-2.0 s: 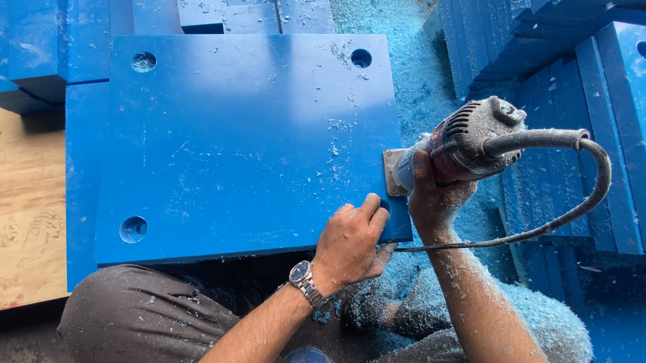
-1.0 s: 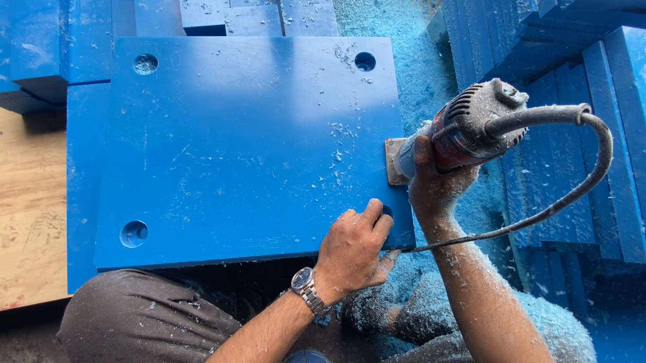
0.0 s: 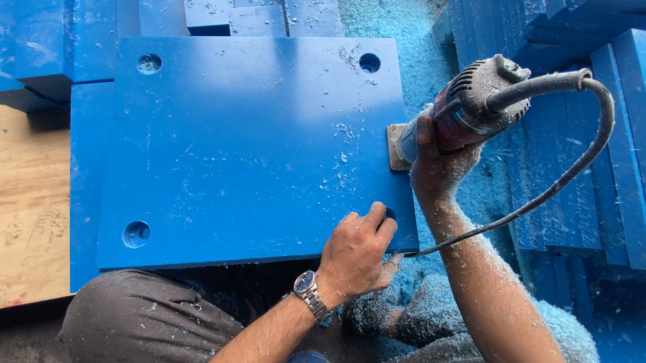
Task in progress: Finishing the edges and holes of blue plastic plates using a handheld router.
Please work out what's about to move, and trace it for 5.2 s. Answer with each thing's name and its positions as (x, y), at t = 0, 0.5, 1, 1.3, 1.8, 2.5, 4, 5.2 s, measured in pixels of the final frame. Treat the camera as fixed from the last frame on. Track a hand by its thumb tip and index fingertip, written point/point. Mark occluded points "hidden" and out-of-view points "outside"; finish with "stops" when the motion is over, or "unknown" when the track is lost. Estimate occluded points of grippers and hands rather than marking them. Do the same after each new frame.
corded handheld router: (460, 112) (459, 101) (454, 89) (456, 82) (453, 70) (450, 54) (451, 27) (448, 6)
right hand: (420, 127)/(468, 107) (417, 115)/(465, 94) (416, 105)/(460, 85) (416, 98)/(460, 79) (414, 87)/(459, 67) (412, 72)/(455, 53) (414, 44)/(455, 28) (410, 25)/(453, 4)

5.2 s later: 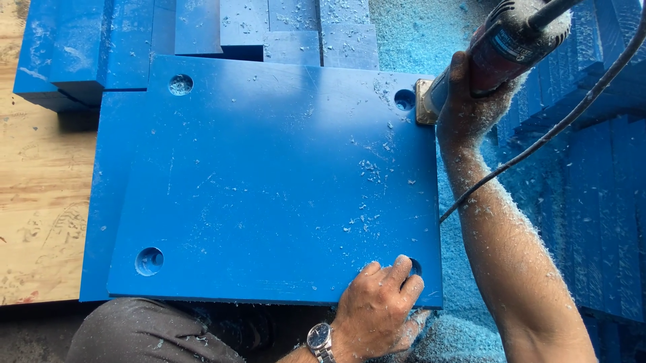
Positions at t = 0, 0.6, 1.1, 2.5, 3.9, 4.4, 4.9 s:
blue plastic plate with four corner holes: (286, 174) (286, 176) (286, 177) (289, 178) (285, 189) (295, 201) (343, 219)
corded handheld router: (495, 51) (494, 41) (491, 31) (493, 15) (513, 32) outside outside
left hand: (418, 324)/(410, 292) (417, 328)/(413, 293) (419, 329)/(413, 294) (424, 331)/(416, 294) (448, 342)/(416, 306) outside/(419, 349) outside/(278, 360)
right hand: (452, 67)/(499, 48) (453, 60)/(497, 42) (450, 50)/(493, 33) (449, 58)/(492, 36) (481, 32)/(519, 18) outside outside

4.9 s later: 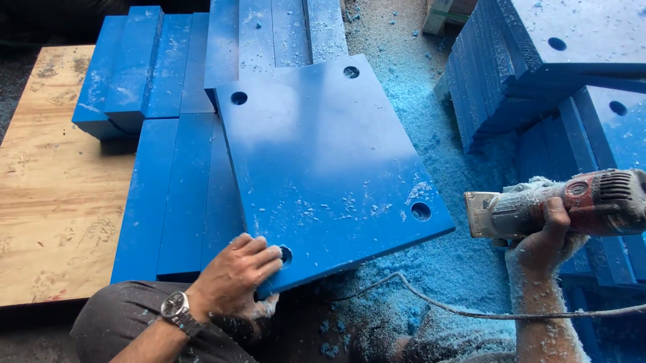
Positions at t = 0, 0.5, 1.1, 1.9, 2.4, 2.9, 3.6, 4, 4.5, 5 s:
blue plastic plate with four corner holes: (321, 165) (308, 142) (312, 135) (310, 137) (309, 136) (308, 136) stops
corded handheld router: (565, 208) (497, 229) (453, 238) (455, 246) (460, 241) (464, 240) (462, 237) (462, 238) (461, 237) (459, 230)
left hand: (274, 299)/(275, 266) (252, 261)/(240, 234) (397, 276)/(391, 222) (403, 270)/(397, 226) (409, 266)/(401, 222) (410, 267)/(403, 222) (409, 265)/(402, 220) (390, 259)/(384, 220) (385, 251)/(384, 222) (383, 247)/(383, 223)
right hand: (554, 204)/(563, 190) (477, 232)/(500, 210) (422, 243)/(439, 235) (417, 255)/(435, 247) (427, 249)/(447, 238) (432, 246)/(450, 237) (430, 244)/(452, 234) (428, 243)/(456, 232) (428, 244)/(450, 235) (427, 237)/(459, 226)

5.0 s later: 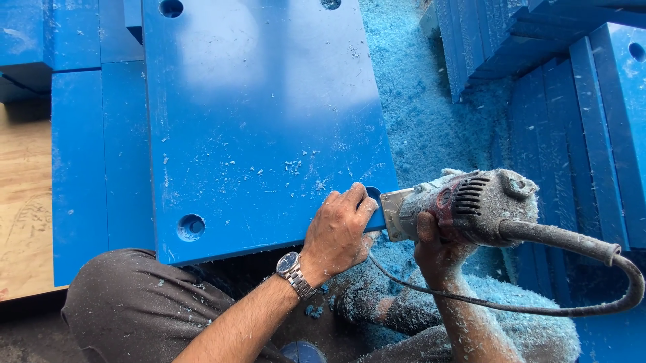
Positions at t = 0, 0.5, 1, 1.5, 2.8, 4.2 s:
corded handheld router: (457, 209) (456, 197) (453, 186) (452, 173) (445, 140) (452, 180)
right hand: (420, 217)/(457, 203) (418, 207)/(455, 188) (419, 197)/(457, 176) (416, 184)/(454, 163) (406, 152)/(432, 134) (418, 189)/(455, 165)

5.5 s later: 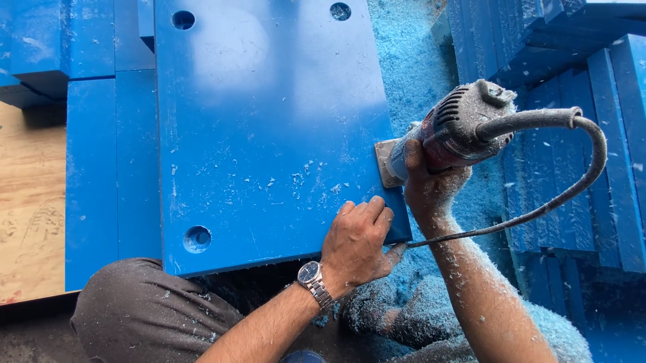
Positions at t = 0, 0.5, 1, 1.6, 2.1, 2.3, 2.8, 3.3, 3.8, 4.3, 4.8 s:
corded handheld router: (446, 134) (445, 120) (441, 109) (435, 99) (433, 89) (431, 85) (430, 72) (429, 63) (428, 53) (425, 42) (423, 26)
left hand: (402, 252)/(385, 222) (402, 253)/(384, 221) (405, 252)/(385, 219) (415, 250)/(383, 224) (413, 240)/(384, 231) stops
right hand: (408, 145)/(433, 129) (406, 136)/(435, 117) (404, 125)/(438, 105) (399, 115)/(436, 94) (395, 106)/(429, 87) (394, 103)/(432, 82) (391, 91)/(430, 69) (391, 81)/(430, 59) (391, 71)/(430, 50) (389, 60)/(426, 41) (385, 45)/(422, 26)

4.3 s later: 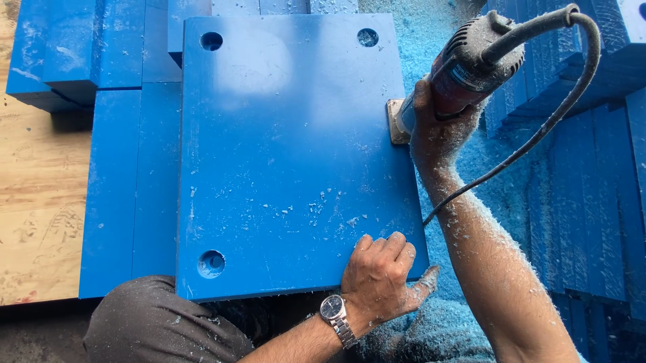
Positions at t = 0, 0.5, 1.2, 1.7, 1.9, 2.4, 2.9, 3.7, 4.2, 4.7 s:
blue plastic plate with four corner holes: (297, 143) (295, 141) (296, 141) (295, 142) (289, 144) (290, 147) (293, 148) (299, 184) (306, 232) (304, 219)
corded handheld router: (456, 76) (454, 59) (450, 47) (447, 40) (440, 38) (440, 30) (444, 20) (467, 110) (482, 153) (478, 119)
left hand: (435, 276)/(404, 267) (435, 276)/(403, 263) (434, 274)/(404, 260) (433, 274)/(402, 265) (429, 277)/(398, 266) (428, 280)/(399, 269) (429, 287)/(402, 274) (414, 332)/(407, 317) (362, 159)/(344, 123) (358, 93)/(350, 78)
right hand: (418, 91)/(456, 74) (414, 77)/(453, 59) (410, 64)/(451, 44) (408, 56)/(445, 38) (405, 57)/(443, 40) (410, 57)/(451, 38) (403, 40)/(447, 19) (426, 121)/(467, 94) (441, 158)/(472, 140) (433, 128)/(468, 111)

